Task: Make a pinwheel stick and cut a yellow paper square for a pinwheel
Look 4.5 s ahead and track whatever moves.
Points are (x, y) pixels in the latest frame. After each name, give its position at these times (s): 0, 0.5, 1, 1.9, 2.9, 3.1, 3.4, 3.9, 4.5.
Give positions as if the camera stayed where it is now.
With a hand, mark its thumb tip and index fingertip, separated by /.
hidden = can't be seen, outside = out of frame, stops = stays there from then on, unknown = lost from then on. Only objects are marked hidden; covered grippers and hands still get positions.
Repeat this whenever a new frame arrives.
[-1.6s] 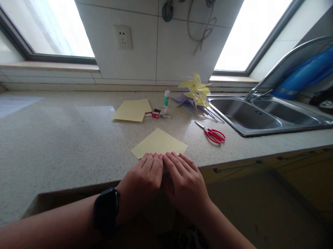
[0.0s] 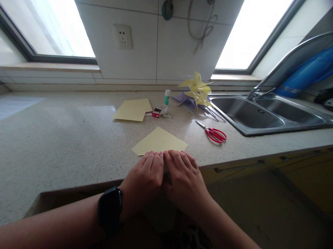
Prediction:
left hand: (159, 170)/(162, 155) (161, 173)/(163, 155) (159, 174)/(164, 159) (159, 172)/(165, 159) (161, 173)/(165, 158) (161, 174)/(166, 158) (164, 173)/(166, 157) stops

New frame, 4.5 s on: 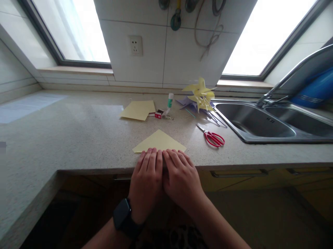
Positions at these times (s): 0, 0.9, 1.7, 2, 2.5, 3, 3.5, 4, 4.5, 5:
right hand: (165, 169)/(162, 152) (166, 169)/(163, 153) (168, 170)/(164, 156) (168, 170)/(164, 155) (170, 169)/(165, 153) (169, 170)/(165, 152) (169, 172)/(165, 151) (168, 171)/(165, 149) (169, 177)/(165, 154) (168, 172)/(166, 154)

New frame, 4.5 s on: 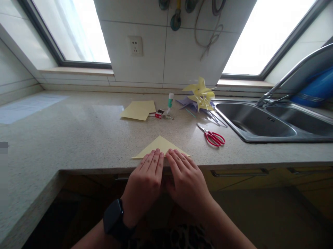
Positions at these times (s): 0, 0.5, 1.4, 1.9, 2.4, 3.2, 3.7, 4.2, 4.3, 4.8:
right hand: (170, 177)/(166, 154) (168, 171)/(166, 153) (167, 174)/(165, 150) (170, 171)/(165, 155) (171, 171)/(165, 157) (170, 169)/(166, 156) stops

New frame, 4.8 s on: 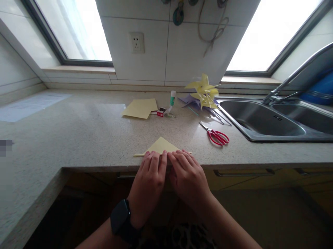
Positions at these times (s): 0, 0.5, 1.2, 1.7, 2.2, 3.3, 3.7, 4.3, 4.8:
yellow paper sheet: (162, 147) (162, 145) (162, 145) (161, 153) (162, 151) (162, 149) (162, 148) (162, 146) (162, 154)
left hand: (160, 169)/(166, 153) (161, 169)/(166, 152) (161, 169)/(165, 153) (157, 169)/(163, 160) (159, 166)/(163, 154) (157, 167)/(159, 151) (157, 168)/(159, 151) (159, 166)/(159, 149) (153, 169)/(158, 156)

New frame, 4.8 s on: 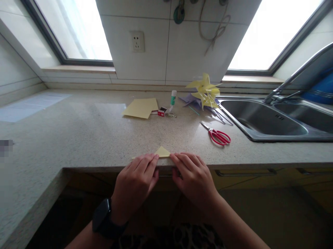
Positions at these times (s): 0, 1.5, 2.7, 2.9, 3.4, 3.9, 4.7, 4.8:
right hand: (176, 167)/(170, 155) (173, 167)/(168, 151) (170, 168)/(168, 150) stops

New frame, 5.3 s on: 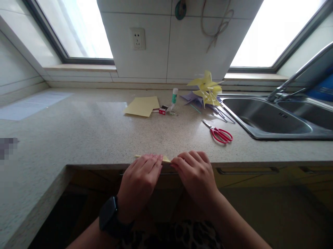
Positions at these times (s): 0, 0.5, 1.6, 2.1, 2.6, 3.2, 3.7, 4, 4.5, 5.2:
yellow paper sheet: (166, 160) (170, 161) (177, 159) (178, 164) (177, 161) (175, 162) (173, 161) (174, 162) (173, 166) (174, 165)
left hand: (158, 167)/(163, 158) (162, 165)/(165, 163) (178, 165)/(181, 169) (182, 167)/(188, 175) (179, 164)/(179, 163) (179, 168)/(180, 164) (178, 166)/(175, 163) (176, 167)/(174, 165) (180, 175)/(177, 163) (180, 172)/(181, 163)
right hand: (173, 163)/(174, 164) (178, 160)/(179, 163) (179, 161)/(178, 157) (179, 162)/(179, 169) (177, 160)/(176, 165) (176, 160)/(175, 163) (175, 162)/(174, 163) (175, 163)/(175, 166) stops

